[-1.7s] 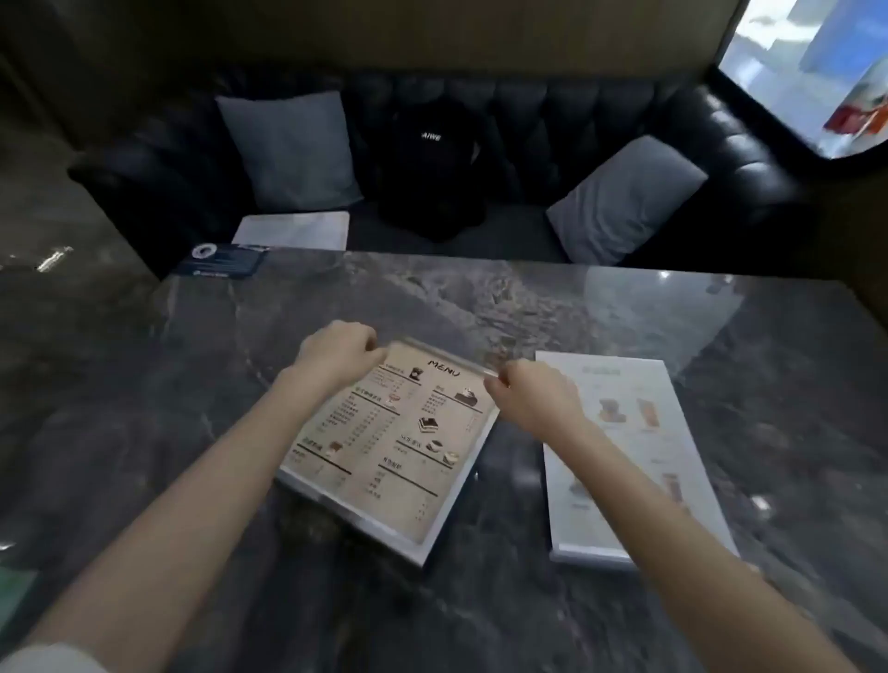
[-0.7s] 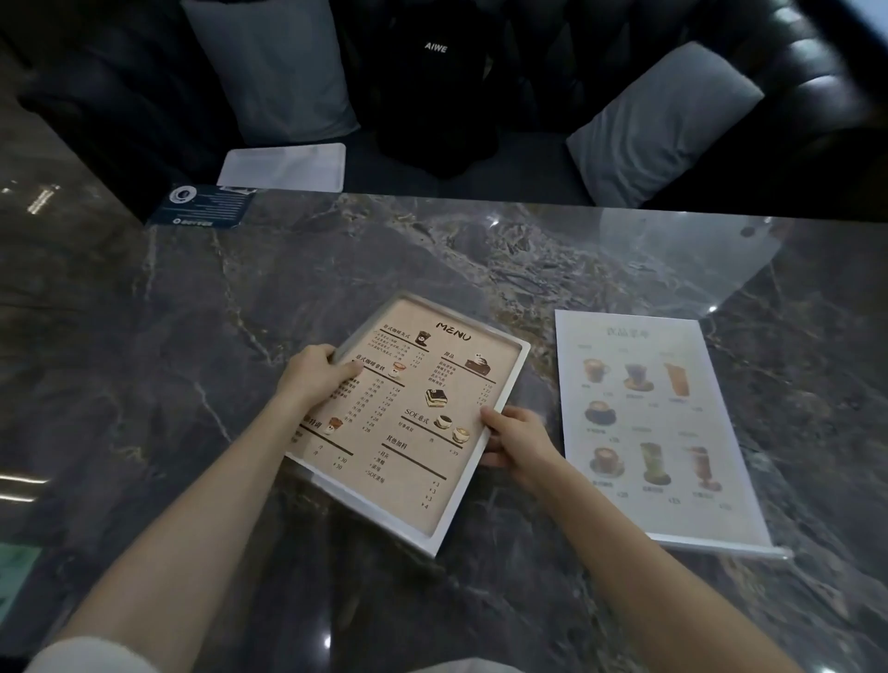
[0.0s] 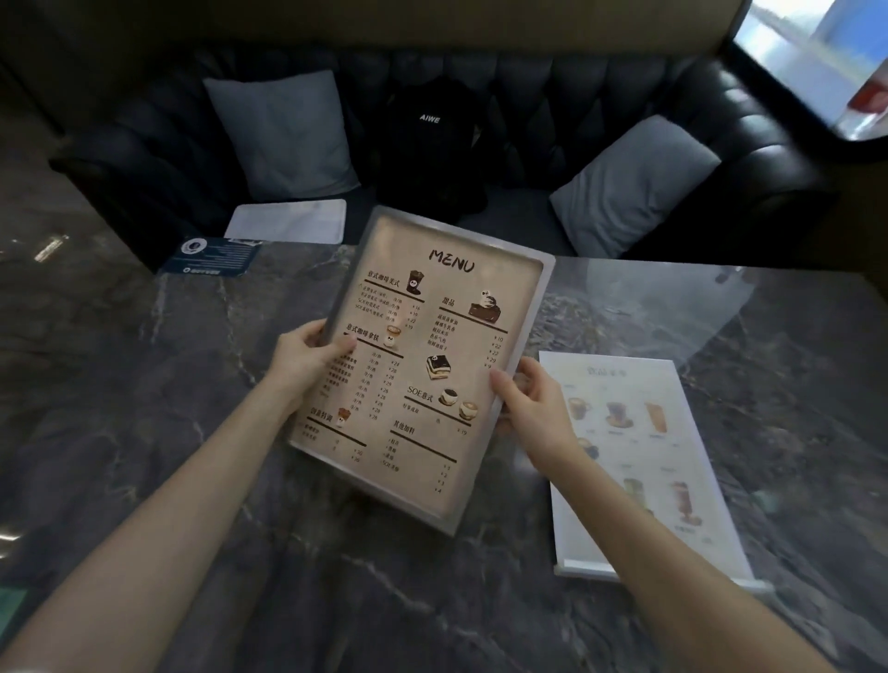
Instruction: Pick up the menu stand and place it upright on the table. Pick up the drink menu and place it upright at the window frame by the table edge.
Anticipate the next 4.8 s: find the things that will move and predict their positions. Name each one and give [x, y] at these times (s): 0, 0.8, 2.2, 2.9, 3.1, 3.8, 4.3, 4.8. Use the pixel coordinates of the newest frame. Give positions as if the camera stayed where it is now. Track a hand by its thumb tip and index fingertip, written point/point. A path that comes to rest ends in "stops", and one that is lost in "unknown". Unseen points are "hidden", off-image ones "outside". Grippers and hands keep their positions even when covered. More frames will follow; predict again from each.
brown menu stand with metal frame: [416, 361] [426, 359] [400, 393] stops
white drink menu in acrylic holder: [633, 454] [633, 454] [633, 454] [638, 459] [645, 460] [814, 367] outside outside
left hand: [359, 337]/[347, 323] [359, 352]/[355, 333] [466, 446]/[456, 438] [580, 507]/[551, 497] [579, 508]/[567, 499] [695, 390]/[676, 373] outside outside
right hand: [495, 367]/[491, 360] [494, 398]/[494, 396] [549, 454]/[549, 440] [711, 533]/[712, 516] [714, 538]/[717, 518] [845, 494]/[846, 459] outside outside

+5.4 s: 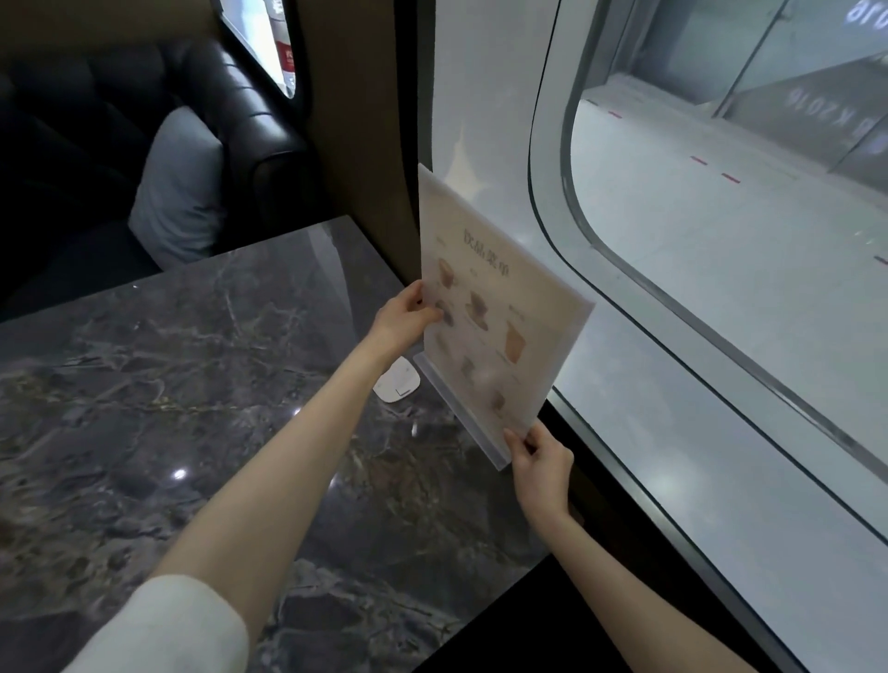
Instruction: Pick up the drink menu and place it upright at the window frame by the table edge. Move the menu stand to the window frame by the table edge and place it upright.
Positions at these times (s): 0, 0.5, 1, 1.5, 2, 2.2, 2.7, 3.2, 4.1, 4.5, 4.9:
brown menu stand with metal frame: outside outside outside outside outside outside outside outside outside outside [148, 282]
left hand: [443, 311]/[442, 284] [448, 314]/[435, 281] [393, 394]/[395, 397] [187, 442]/[187, 440] outside outside outside outside outside outside [6, 259]/[69, 278]
right hand: [510, 429]/[508, 414] [507, 428]/[508, 427] [480, 453]/[488, 475] [227, 415]/[250, 421] outside outside outside outside outside outside [221, 331]/[214, 313]

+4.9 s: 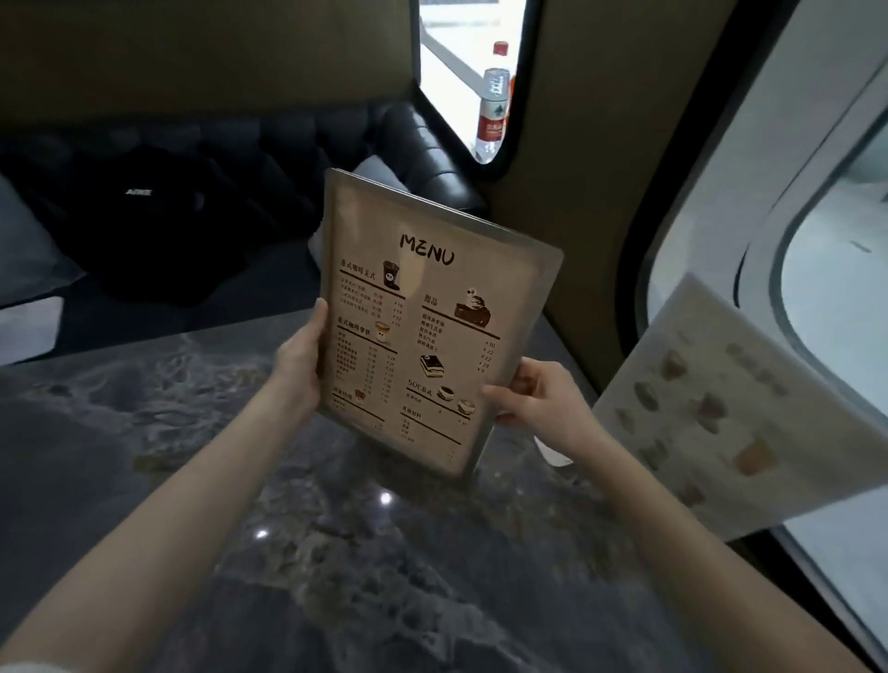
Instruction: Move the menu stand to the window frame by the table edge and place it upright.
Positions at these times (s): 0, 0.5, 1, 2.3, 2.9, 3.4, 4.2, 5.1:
brown menu stand with metal frame: [420, 333] [512, 304] [535, 300] [553, 304] [566, 309] [560, 304] [580, 294] [592, 292]
left hand: [332, 300]/[361, 318] [441, 269]/[458, 286] [478, 260]/[482, 280] [521, 334]/[512, 341] [538, 372]/[532, 378] [519, 364]/[537, 368] [544, 354]/[565, 354] [557, 353]/[562, 366]
right hand: [482, 389]/[474, 371] [563, 352]/[558, 339] [561, 355]/[558, 346] [563, 379]/[560, 365] [648, 252]/[646, 220] [616, 258]/[615, 266] [636, 247]/[634, 261] [663, 244]/[659, 259]

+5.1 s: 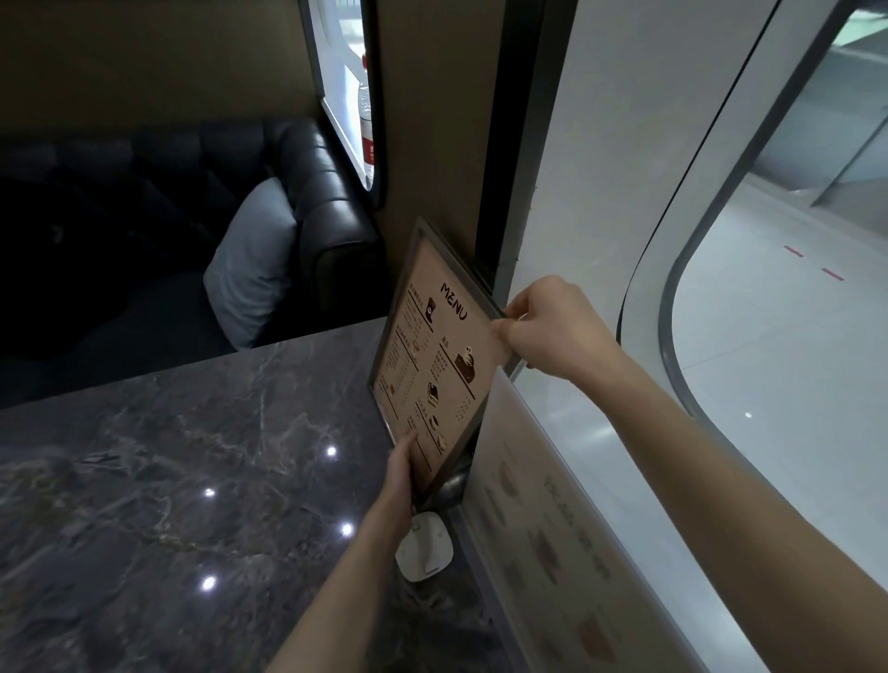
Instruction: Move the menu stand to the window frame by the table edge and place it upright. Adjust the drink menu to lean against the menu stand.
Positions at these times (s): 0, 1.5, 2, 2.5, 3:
brown menu stand with metal frame: [434, 366] [438, 409] stops
white drink menu in acrylic holder: [548, 562] [545, 562] [549, 562] [537, 547] [541, 546]
left hand: [417, 432]/[433, 441] [508, 627]/[491, 565] [492, 627]/[480, 566] [467, 631]/[455, 568] [475, 625]/[459, 561]
right hand: [496, 315]/[497, 332] [532, 440]/[532, 444] [553, 427]/[547, 442] [570, 401]/[557, 415] [571, 399]/[561, 414]

